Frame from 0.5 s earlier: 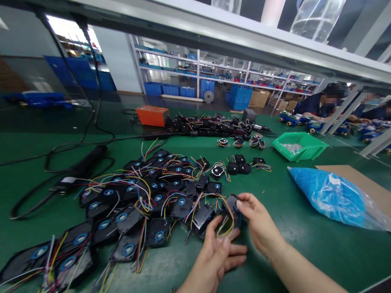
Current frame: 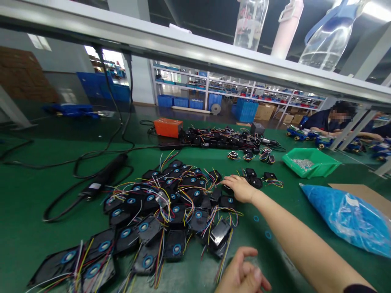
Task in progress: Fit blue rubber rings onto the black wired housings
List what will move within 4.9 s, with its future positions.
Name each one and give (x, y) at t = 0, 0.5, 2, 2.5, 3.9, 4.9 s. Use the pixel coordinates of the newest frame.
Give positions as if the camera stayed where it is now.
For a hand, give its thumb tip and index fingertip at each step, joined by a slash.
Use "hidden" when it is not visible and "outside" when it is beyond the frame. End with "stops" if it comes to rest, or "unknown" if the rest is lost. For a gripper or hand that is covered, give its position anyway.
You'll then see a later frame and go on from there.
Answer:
black wired housing: (246, 203) (262, 236) (264, 261) (269, 269) (220, 182) (220, 182)
black wired housing: (248, 181) (248, 181) (248, 181) (248, 181) (256, 266) (253, 258)
blue rubber ring: (268, 235) hidden (263, 274) hidden hidden hidden
blue rubber ring: (256, 218) (256, 218) (256, 218) (256, 218) (256, 218) (258, 267)
left hand: (258, 270)/(258, 259) (249, 252)/(251, 239) (269, 279)/(263, 251) (268, 283)/(271, 251) (255, 254)/(251, 244) (263, 276)/(256, 246)
right hand: (234, 190)/(223, 185) (267, 258)/(263, 224) (272, 277)/(269, 269) (267, 277)/(268, 248) (260, 259)/(250, 239) (265, 266)/(264, 273)

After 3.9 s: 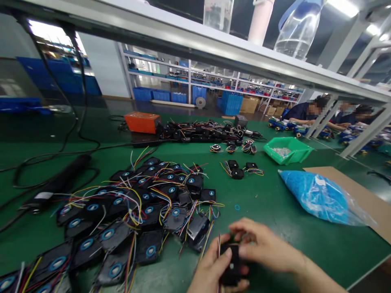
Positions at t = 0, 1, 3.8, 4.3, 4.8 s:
black wired housing: (231, 260) (228, 252) (219, 178) stops
blue rubber ring: (237, 207) (234, 260) hidden hidden hidden
left hand: (230, 249)/(229, 238) (237, 269)/(233, 239) unknown
right hand: (236, 252)/(227, 234) (241, 257)/(240, 264) (318, 186)/(318, 184) (313, 182)/(315, 182) (285, 208)/(282, 208)

